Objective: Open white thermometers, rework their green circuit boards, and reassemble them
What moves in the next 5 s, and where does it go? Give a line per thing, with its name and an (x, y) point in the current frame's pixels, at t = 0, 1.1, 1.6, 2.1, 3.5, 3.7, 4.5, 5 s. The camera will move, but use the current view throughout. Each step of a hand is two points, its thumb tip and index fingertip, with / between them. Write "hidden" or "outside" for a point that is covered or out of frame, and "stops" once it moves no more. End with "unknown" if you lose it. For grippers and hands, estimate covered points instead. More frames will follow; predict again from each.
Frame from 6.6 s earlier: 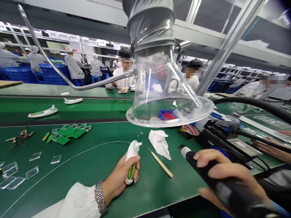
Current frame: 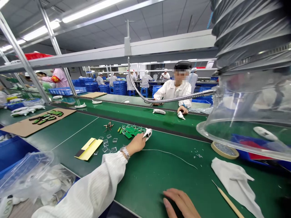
white thermometer body with green circuit board: hidden outside outside (131, 201) (178, 181) (178, 183) (175, 182) (176, 182)
left hand: (148, 138)/(147, 140) outside outside (136, 204)/(143, 196) (193, 183)/(184, 179) (191, 183)/(185, 178) (183, 183)/(184, 178) (185, 184)/(185, 178)

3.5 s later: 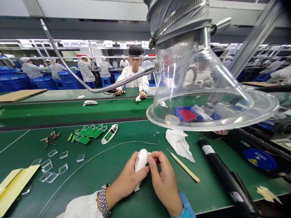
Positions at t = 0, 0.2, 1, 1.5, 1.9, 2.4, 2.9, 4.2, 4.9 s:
black electric screwdriver: (225, 176) (225, 176) (225, 176) (225, 176) (225, 176) (225, 176) (225, 176) (246, 167) (276, 201)
white thermometer body with green circuit board: (140, 168) (140, 170) (138, 171) (138, 171) (141, 170) (143, 173) (137, 170) (149, 155) (145, 150)
left hand: (152, 165)/(146, 162) (151, 165)/(147, 160) (145, 169)/(146, 162) (146, 169)/(147, 162) (150, 166)/(149, 157) (152, 171)/(151, 160) (143, 163)/(144, 161) (159, 152)/(156, 150) (155, 143)/(151, 144)
right hand: (151, 158)/(148, 160) (151, 159)/(149, 163) (158, 158)/(156, 162) (153, 159)/(151, 163) (151, 158)/(149, 162) (151, 156)/(151, 160) (167, 178)/(161, 168) (253, 158)/(228, 148) outside/(269, 177)

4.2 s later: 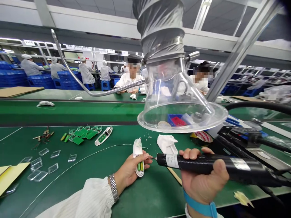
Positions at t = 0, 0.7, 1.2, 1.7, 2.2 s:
black electric screwdriver: (214, 167) (231, 193) (202, 193) (199, 195) (195, 194)
left hand: (148, 155)/(146, 153) (145, 146)/(142, 147) (144, 156)/(140, 156) (145, 158)/(141, 158) (146, 159)/(142, 158)
right hand: (218, 159)/(203, 151) (251, 186)/(229, 174) (204, 196)/(190, 178) (200, 205)/(184, 171) (199, 185)/(183, 181)

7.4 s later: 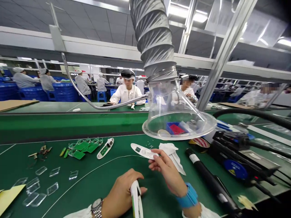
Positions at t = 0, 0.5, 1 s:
white thermometer body with green circuit board: (137, 200) (131, 191) (128, 180)
white thermometer front cover: (144, 152) (127, 142) (126, 142)
left hand: (144, 189)/(144, 182) (137, 174)/(136, 165) (126, 164)/(128, 153)
right hand: (152, 153)/(151, 151) (127, 142)/(126, 143) (134, 160)/(131, 160)

